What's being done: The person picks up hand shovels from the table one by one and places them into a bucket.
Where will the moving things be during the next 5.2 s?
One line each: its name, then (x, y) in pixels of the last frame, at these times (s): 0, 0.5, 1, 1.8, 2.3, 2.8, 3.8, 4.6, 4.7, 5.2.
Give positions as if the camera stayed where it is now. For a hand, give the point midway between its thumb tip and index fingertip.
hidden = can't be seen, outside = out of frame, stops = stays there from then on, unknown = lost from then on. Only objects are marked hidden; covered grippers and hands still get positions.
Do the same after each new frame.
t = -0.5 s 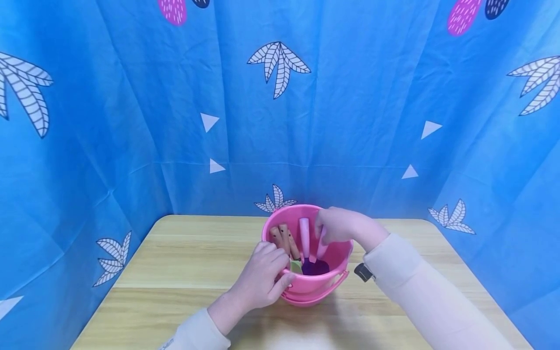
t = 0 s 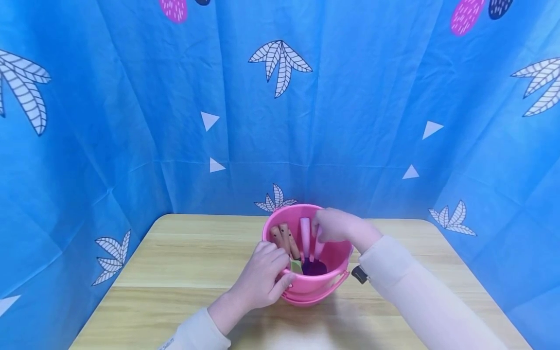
right hand: (316, 241) (315, 233) (313, 231) (309, 229) (308, 230) (307, 230) (306, 229) (311, 227) (312, 229) (319, 250)

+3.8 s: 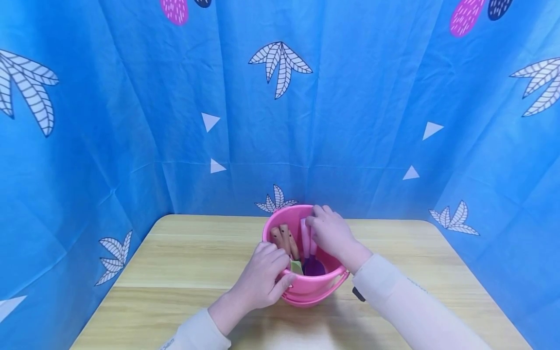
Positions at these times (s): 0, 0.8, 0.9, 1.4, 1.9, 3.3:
right hand: (306, 229) (310, 227) (312, 230) (319, 250) (321, 269) unknown

